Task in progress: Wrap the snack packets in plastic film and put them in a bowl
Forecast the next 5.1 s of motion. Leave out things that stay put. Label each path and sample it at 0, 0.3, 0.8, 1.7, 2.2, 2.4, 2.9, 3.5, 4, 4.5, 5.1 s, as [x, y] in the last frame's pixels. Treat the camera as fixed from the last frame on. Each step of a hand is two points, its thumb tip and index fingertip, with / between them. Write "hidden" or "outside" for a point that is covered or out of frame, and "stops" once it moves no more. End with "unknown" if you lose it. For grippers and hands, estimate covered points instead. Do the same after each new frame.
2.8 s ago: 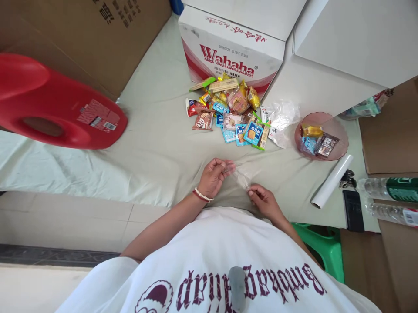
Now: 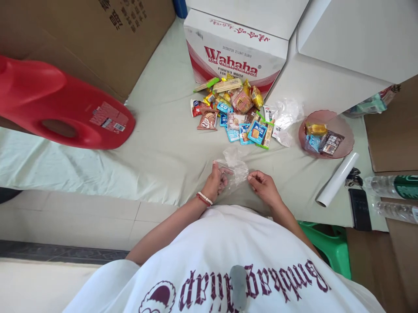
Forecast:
clear plastic film sheet: [234, 169] [235, 174] [242, 182] [245, 179] stops
green-edged wafer packet: [268, 134] [268, 134] [268, 134] [268, 134] [268, 134] [268, 134] [266, 137] [258, 127] [263, 131] [283, 137] [238, 176]
right hand: [247, 176]/[249, 180] [254, 176]/[256, 180] [275, 178]/[277, 182] [275, 174]/[278, 164] [276, 162]/[277, 165] [284, 152]/[284, 154] [267, 137]/[264, 124] [260, 124]/[255, 112] [269, 140]/[271, 133] [276, 146]/[279, 133] [243, 185]/[238, 167]

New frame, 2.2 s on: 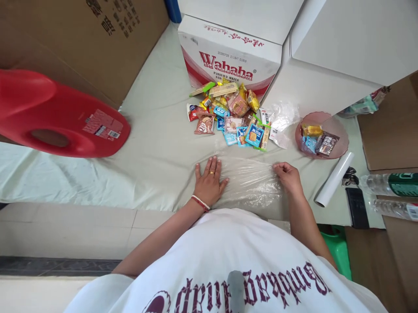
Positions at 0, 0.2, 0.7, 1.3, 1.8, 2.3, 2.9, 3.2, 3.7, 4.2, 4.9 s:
clear plastic film sheet: [248, 181] [246, 182] [246, 182] [246, 182] [246, 182] [246, 182] [246, 182] [246, 182] [246, 182] [240, 186] [242, 179]
green-edged wafer packet: [265, 137] [265, 137] [264, 139] [256, 130] [261, 134] [281, 140] [237, 179] [235, 179] [239, 181] [242, 180] [242, 180]
right hand: [274, 164]/[276, 167] [282, 154]/[282, 156] [265, 139]/[261, 126] [258, 127]/[252, 115] [266, 142]/[268, 135] [274, 149]/[277, 135] [242, 189]/[237, 171] [238, 185]/[233, 170] [243, 196]/[239, 180] [260, 210]/[254, 210] [265, 187]/[259, 185]

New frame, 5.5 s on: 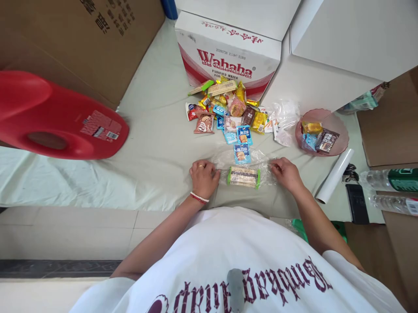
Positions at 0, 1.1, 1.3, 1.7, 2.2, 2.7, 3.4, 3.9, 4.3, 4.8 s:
clear plastic film sheet: [242, 174] [245, 176] [258, 176] [255, 179] [247, 178] [245, 178] [242, 167] [252, 175] [262, 177] [314, 134]
green-edged wafer packet: [244, 177] [241, 177] [246, 176] [250, 179] [247, 177] [245, 178] [241, 167] [253, 174] [262, 176] [314, 134]
left hand: [219, 170]/[214, 171] [219, 169]/[219, 171] [238, 175]/[239, 178] [242, 182]/[247, 178] [242, 185]/[250, 179] [243, 174]/[244, 176] [236, 169]/[235, 159] [237, 179]/[237, 162] [254, 182]/[255, 174] [212, 181]/[212, 178]
right hand: [270, 165]/[268, 164] [248, 187]/[241, 189] [247, 187]/[239, 189] [266, 180]/[267, 175] [250, 171]/[246, 171] [250, 172]/[247, 171] [230, 182]/[234, 166] [258, 178]/[251, 170] [272, 172]/[271, 163] [324, 130]/[325, 128]

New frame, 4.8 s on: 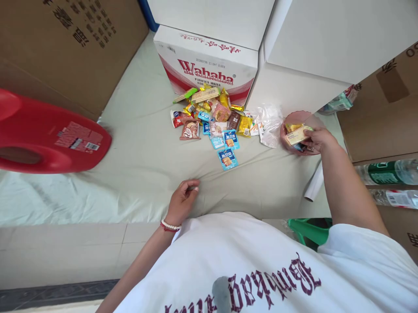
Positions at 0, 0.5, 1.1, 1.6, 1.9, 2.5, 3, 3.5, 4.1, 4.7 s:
clear plastic film sheet: [268, 137] [268, 137] [262, 154] [244, 180] [241, 178] [239, 175] [226, 175] [233, 171] [228, 176] [228, 181]
left hand: [199, 187]/[200, 184] [200, 189]/[202, 186] [206, 192]/[208, 188] [242, 179]/[240, 181] [225, 169]/[222, 173] [234, 182]/[230, 185] [215, 173]/[214, 169] [214, 166]/[210, 170] [220, 183]/[218, 172] [203, 163]/[201, 170]
right hand: [307, 130]/[308, 129] [303, 135]/[308, 133] [261, 153]/[263, 154] [247, 181]/[246, 181] [252, 176]/[253, 179] [251, 167]/[246, 170] [238, 177]/[237, 176] [246, 186]/[244, 183] [235, 177]/[235, 179] [253, 186]/[252, 186]

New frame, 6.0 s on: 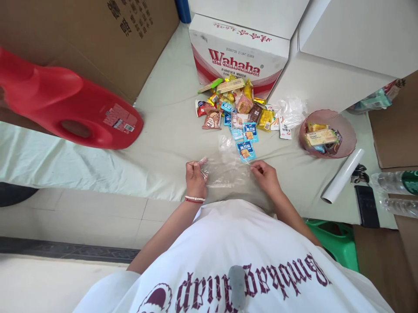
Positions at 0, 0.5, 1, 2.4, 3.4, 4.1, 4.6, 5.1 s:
clear plastic film sheet: [227, 169] [238, 171] [236, 170] [234, 171] [227, 167] stops
pink snack packet: [244, 104] [244, 104] [244, 104] [244, 104] [244, 104] [244, 104] [263, 99] [224, 174]
left hand: [199, 159]/[199, 167] [211, 171]/[208, 167] [223, 172]/[223, 156] [221, 168]/[218, 153] [217, 168]/[219, 155] [212, 169]/[214, 154] stops
right hand: [251, 168]/[251, 170] [276, 176]/[276, 178] [254, 167]/[253, 169] [258, 157]/[258, 160] [248, 179]/[245, 167] [258, 130]/[257, 126] [258, 111]/[259, 109] [229, 177]/[224, 165]

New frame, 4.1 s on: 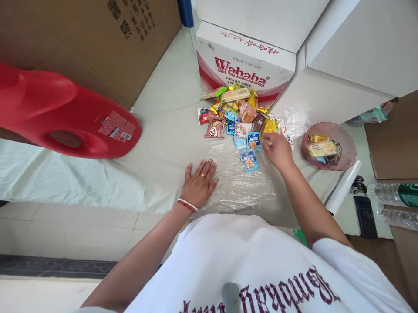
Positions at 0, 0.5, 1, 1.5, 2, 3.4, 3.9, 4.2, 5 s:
pink snack packet: [248, 113] [271, 111] [229, 186] [232, 188] hidden hidden hidden hidden hidden
red snack packet: hidden hidden hidden [254, 107] [230, 186] [231, 176] [238, 179] stops
right hand: [263, 141]/[262, 137] [265, 124]/[265, 121] [234, 189]/[229, 177] [256, 110]/[255, 104] [236, 183]/[231, 177] [231, 184]/[229, 168] [243, 191]/[241, 170] [261, 208]/[254, 202] [250, 168]/[253, 175]

